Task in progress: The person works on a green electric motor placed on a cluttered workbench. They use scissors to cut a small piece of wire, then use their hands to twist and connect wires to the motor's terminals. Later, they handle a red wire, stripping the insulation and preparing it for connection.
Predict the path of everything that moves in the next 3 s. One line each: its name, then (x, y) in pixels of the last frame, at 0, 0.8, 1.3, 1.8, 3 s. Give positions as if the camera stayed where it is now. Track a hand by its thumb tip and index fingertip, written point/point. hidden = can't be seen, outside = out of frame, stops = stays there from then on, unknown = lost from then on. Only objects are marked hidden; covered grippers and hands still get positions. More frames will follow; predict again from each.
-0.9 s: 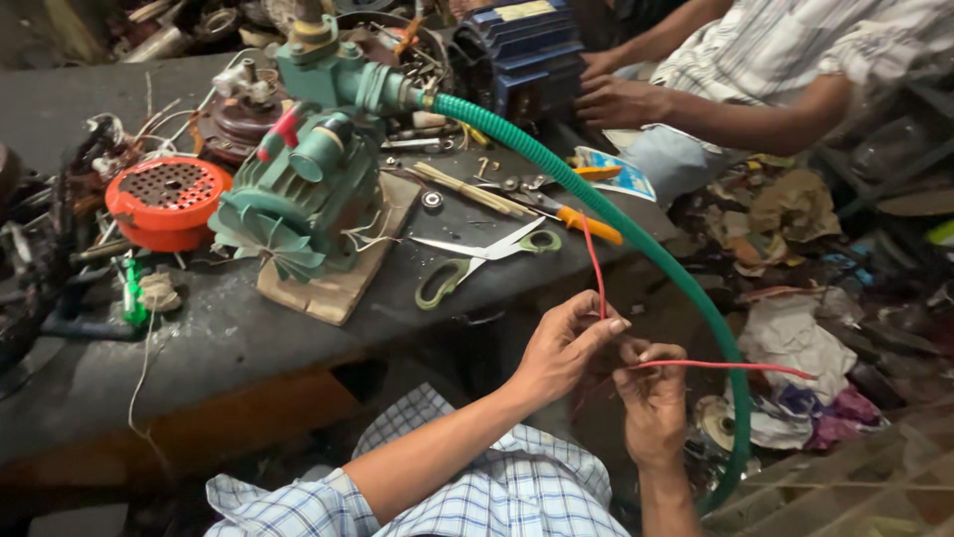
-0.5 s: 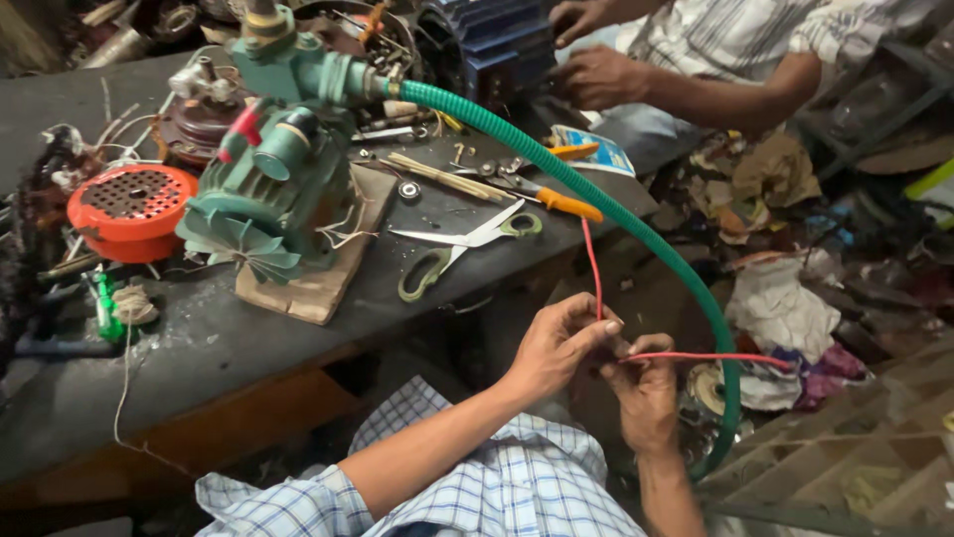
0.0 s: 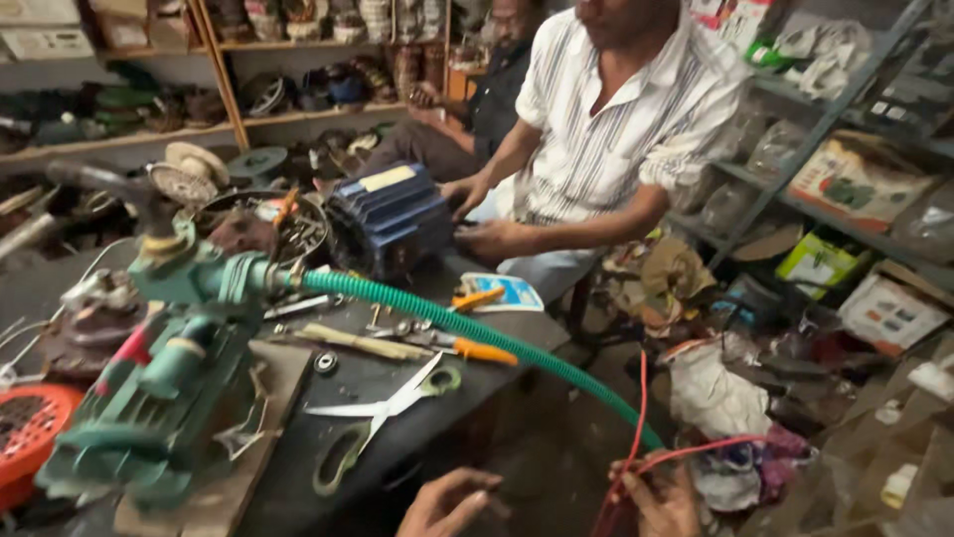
red wire: (634, 459) (602, 469) hidden hidden hidden
thin pale motor lead wires: (241, 437) (241, 437) (215, 444) (208, 451) (179, 451)
left hand: (483, 498)/(495, 482) (294, 468)/(312, 447) (226, 447)/(266, 429) (236, 453)/(230, 429) (234, 447)/(219, 427)
right hand: (625, 477)/(646, 459) (590, 504)/(596, 485) (510, 474)/(500, 451) (282, 451)/(272, 430) (249, 444)/(255, 441)

